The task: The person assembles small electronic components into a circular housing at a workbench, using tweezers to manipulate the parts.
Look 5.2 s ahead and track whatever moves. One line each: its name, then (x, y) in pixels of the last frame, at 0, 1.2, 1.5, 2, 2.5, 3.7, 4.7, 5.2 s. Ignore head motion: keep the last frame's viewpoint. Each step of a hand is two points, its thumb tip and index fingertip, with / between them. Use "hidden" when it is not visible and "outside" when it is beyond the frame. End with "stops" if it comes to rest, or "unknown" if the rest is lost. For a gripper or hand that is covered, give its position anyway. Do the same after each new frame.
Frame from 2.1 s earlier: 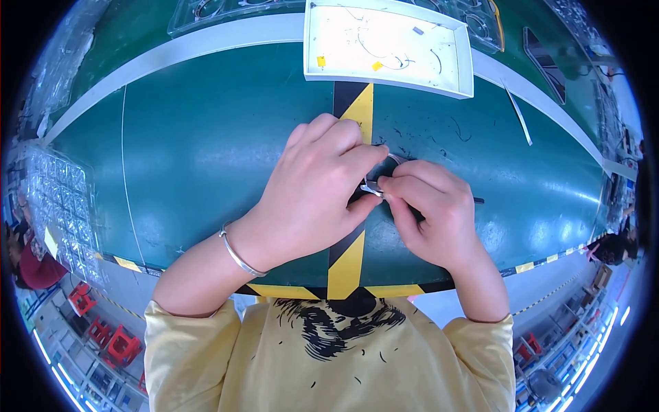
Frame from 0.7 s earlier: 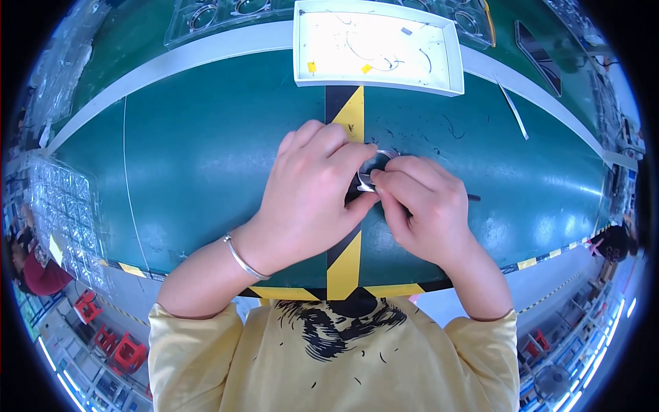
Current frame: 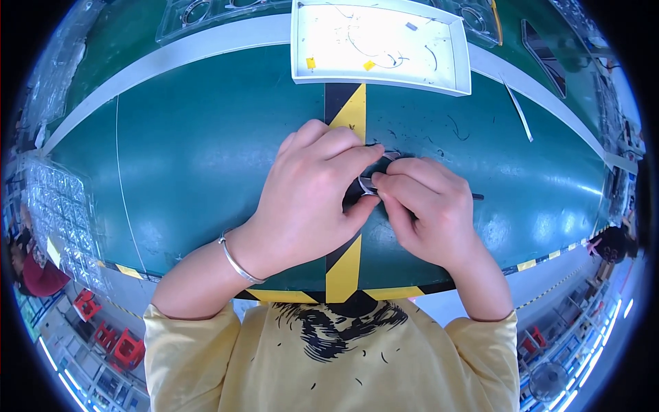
silver watch case: (377, 173) (377, 174) (380, 172) (379, 171) (375, 169) (341, 183) (349, 177) (342, 174)
craft knife with black handle: (422, 190) (425, 193) (424, 194) (422, 186) (422, 181) (397, 175) (404, 173) (403, 177)
left hand: (361, 197)/(377, 155) (359, 197)/(376, 156) (361, 194)/(377, 153) (366, 194)/(376, 154) (363, 192)/(374, 152) (333, 197)/(353, 158) (342, 197)/(363, 153) (333, 197)/(351, 153)
right hand: (390, 192)/(382, 186) (388, 195)/(380, 189) (387, 191)/(381, 187) (390, 187)/(384, 183) (388, 186)/(383, 182) (345, 192)/(350, 187) (352, 199)/(354, 191) (350, 196)/(353, 189)

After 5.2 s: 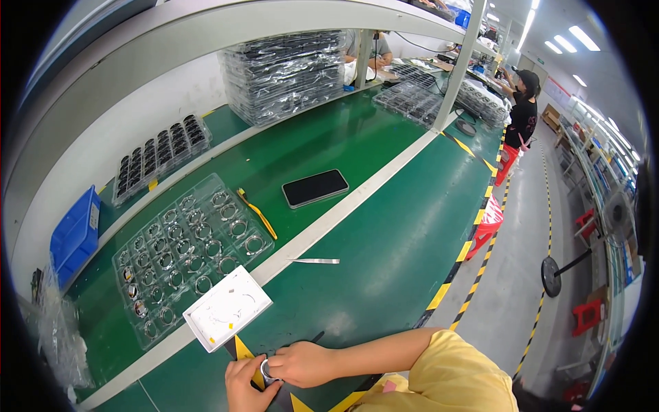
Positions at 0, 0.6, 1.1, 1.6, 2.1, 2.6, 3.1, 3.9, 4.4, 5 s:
right hand: (284, 377)/(281, 373) (287, 380)/(284, 376) (293, 367)/(282, 368) stops

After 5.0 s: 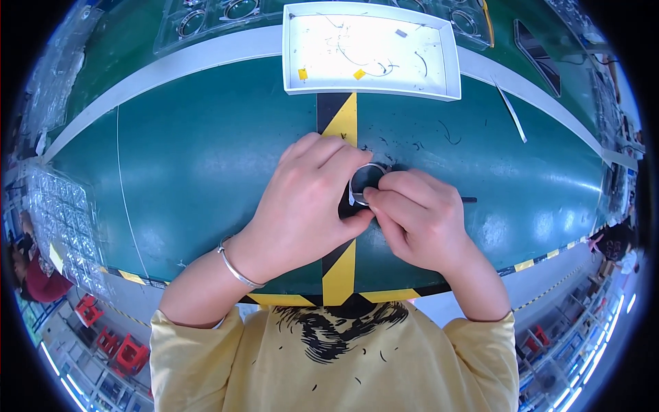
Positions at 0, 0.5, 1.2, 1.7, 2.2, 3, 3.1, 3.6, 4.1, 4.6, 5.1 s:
craft knife with black handle: (416, 198) (415, 199) (418, 196) (422, 196) (418, 194) (419, 195) (422, 196) (419, 199) (446, 158) (431, 188) (427, 191)
right hand: (379, 203)/(371, 196) (379, 204)/(372, 196) (383, 204)/(374, 198) (387, 200)/(378, 196) (384, 201)/(376, 195) (383, 203)/(376, 200) (384, 202)/(376, 198) (383, 204)/(375, 198) (442, 159)/(429, 139) (416, 191)/(403, 184) (396, 208)/(388, 206)

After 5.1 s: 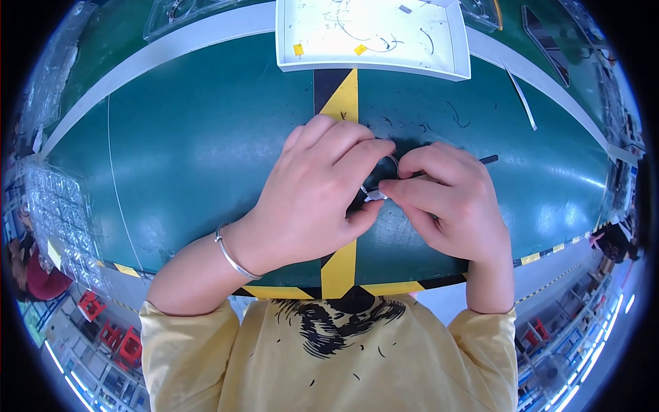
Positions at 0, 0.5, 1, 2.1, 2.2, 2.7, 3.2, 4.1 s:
silver watch case: (379, 177) (381, 180) (381, 182) (374, 183) (373, 183) (356, 184) (332, 156) (355, 163)
craft knife with black handle: (432, 177) (429, 177) (430, 179) (432, 182) (430, 187) (431, 179) (400, 137) (457, 133)
right hand: (400, 195)/(390, 193) (400, 195)/(391, 190) (400, 196)/(391, 191) (396, 199)/(385, 196) (395, 200)/(384, 197) (388, 202)/(390, 197) (350, 155)/(351, 150) (462, 154)/(447, 147)

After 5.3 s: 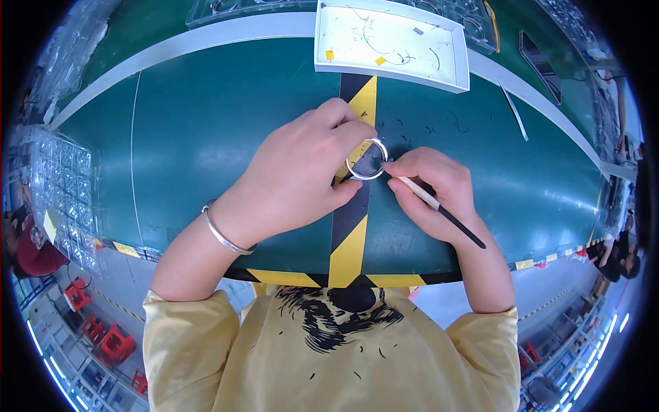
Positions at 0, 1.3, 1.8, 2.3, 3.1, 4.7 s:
silver watch case: (367, 159) (373, 162) (375, 161) (374, 163) (370, 175) (363, 172)
craft knife with black handle: (430, 202) (425, 226) (436, 207) (424, 219) (427, 217) (431, 212)
left hand: (349, 172)/(369, 136) (355, 183)/(344, 168) (359, 186)/(342, 176) (361, 189)/(339, 179) (362, 198)/(384, 152) (363, 199)/(358, 156)
right hand: (392, 184)/(388, 173) (391, 201)/(385, 198) (397, 186)/(393, 179) (391, 197)/(389, 190) (389, 194)/(386, 187) (391, 192)/(387, 181)

